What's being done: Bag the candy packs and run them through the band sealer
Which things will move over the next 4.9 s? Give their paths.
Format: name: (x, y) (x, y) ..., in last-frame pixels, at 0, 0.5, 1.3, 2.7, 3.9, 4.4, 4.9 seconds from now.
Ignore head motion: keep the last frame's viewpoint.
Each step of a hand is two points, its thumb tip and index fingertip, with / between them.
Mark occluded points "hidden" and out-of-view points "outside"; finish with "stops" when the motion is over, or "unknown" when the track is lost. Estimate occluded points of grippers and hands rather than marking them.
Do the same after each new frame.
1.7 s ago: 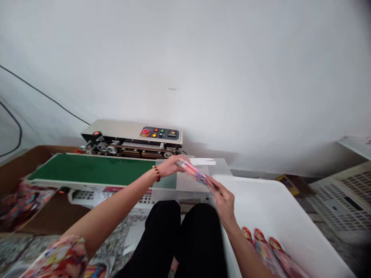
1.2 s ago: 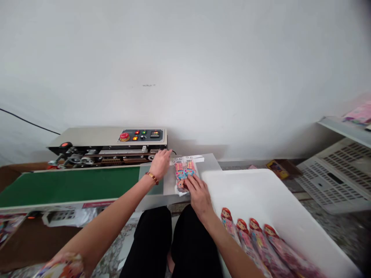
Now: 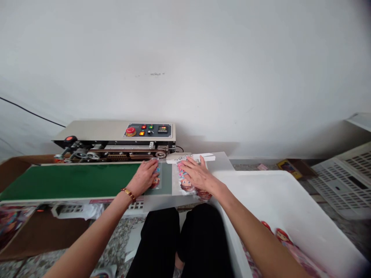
stack of doll-print candy packs: (190, 176) (193, 176) (190, 177) (191, 176) (191, 176) (189, 176) (200, 174)
doll-print candy pack: (155, 175) (104, 175) (104, 175) hidden hidden hidden hidden
doll-print candy pack: hidden (176, 173) (137, 175) hidden hidden hidden hidden
doll-print candy pack: hidden hidden hidden (170, 178) (169, 176) (165, 175) (116, 175)
left hand: (157, 172)/(161, 165) (172, 171)/(175, 166) (157, 171)/(161, 164) (168, 185)/(174, 170) (164, 170)/(166, 161) (164, 174)/(166, 165) (172, 175)/(177, 165)
right hand: (187, 173)/(180, 168) (194, 175)/(187, 167) (183, 174)/(176, 167) (181, 159)/(178, 160) (178, 158)/(175, 159) (188, 169)/(184, 165) (180, 170)/(176, 165)

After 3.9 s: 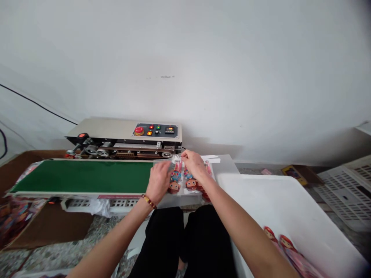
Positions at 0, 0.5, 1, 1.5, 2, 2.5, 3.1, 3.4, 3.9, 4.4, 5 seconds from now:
stack of doll-print candy packs: (196, 176) (194, 176) (205, 175) (205, 175) (201, 177) (209, 177) (209, 177) (204, 180) (208, 181) stops
doll-print candy pack: (175, 175) (171, 174) (124, 172) (124, 172) hidden hidden hidden hidden hidden hidden hidden
doll-print candy pack: hidden hidden (181, 174) (147, 174) (101, 171) (101, 171) hidden hidden hidden hidden hidden
doll-print candy pack: hidden hidden hidden (181, 173) (171, 174) (125, 172) (125, 172) (125, 172) hidden hidden hidden
doll-print candy pack: hidden hidden hidden hidden hidden (180, 174) (142, 172) (111, 171) (111, 171) hidden hidden
doll-print candy pack: hidden hidden hidden hidden hidden hidden (190, 170) (184, 168) (186, 173) hidden (182, 210)
left hand: (171, 169)/(173, 161) (170, 173)/(171, 165) (177, 175)/(182, 165) (152, 171)/(155, 165) (171, 175)/(174, 164) (169, 173)/(174, 166) (154, 171)/(157, 165) (181, 176)/(185, 166) (180, 181)/(182, 167) (177, 168)/(175, 169) (179, 173)/(176, 171)
right hand: (183, 158)/(180, 159) (194, 169)/(190, 166) (186, 170)/(181, 165) (182, 172)/(180, 164) (198, 173)/(192, 166) (184, 169)/(179, 163) (179, 169)/(176, 164) (197, 169)/(191, 165) (187, 158)/(184, 159) (188, 162)/(187, 166) (188, 164)/(184, 164)

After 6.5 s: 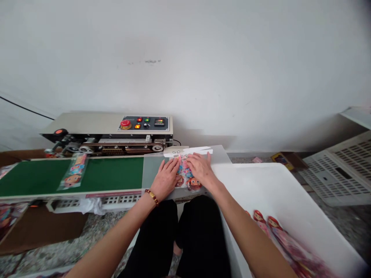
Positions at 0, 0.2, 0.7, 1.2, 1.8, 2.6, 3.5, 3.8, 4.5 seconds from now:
stack of doll-print candy packs: (192, 173) (192, 174) (192, 174) (192, 173) (180, 171) hidden hidden hidden hidden
doll-print candy pack: (180, 171) (179, 172) (177, 171) (169, 167) (121, 168) (121, 168) hidden hidden hidden
doll-print candy pack: hidden hidden hidden hidden hidden (175, 170) (176, 171) (176, 171) (166, 175)
doll-print candy pack: hidden hidden hidden hidden hidden (182, 168) (193, 174) stops
left hand: (178, 174)/(181, 162) (176, 176)/(179, 163) (177, 175)/(179, 162) (167, 171)/(172, 161) (158, 171)/(162, 164) (175, 164)/(173, 160) (174, 158)/(172, 158) (174, 159)/(171, 153) (169, 154)/(166, 156)
right hand: (189, 160)/(185, 161) (182, 152)/(180, 153) (181, 152)/(177, 151) (190, 155)/(185, 153) (184, 169)/(179, 164) (193, 158)/(191, 157) (187, 153)/(184, 154) (186, 152)/(183, 152) (181, 152)/(182, 156)

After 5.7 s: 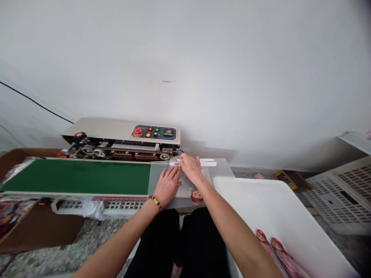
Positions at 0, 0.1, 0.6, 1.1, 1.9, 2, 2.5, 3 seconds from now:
doll-print candy pack: (174, 178) (172, 178) (142, 175) (96, 172) hidden hidden hidden hidden
doll-print candy pack: (196, 185) (196, 186) (183, 180) (178, 179) (178, 184) (179, 186) (188, 185) (177, 176)
left hand: (177, 181)/(180, 171) (176, 179)/(179, 169) (154, 174)/(156, 166) (180, 184)/(185, 172) (178, 171)/(177, 171) (180, 172)/(177, 168) (186, 171)/(182, 173) (176, 179)/(179, 169)
right hand: (183, 161)/(180, 159) (187, 162)/(184, 161) (185, 176)/(182, 170) (191, 166)/(187, 165) (187, 170)/(186, 165) (187, 168)/(187, 165) (189, 170)/(190, 171) (181, 162)/(179, 158)

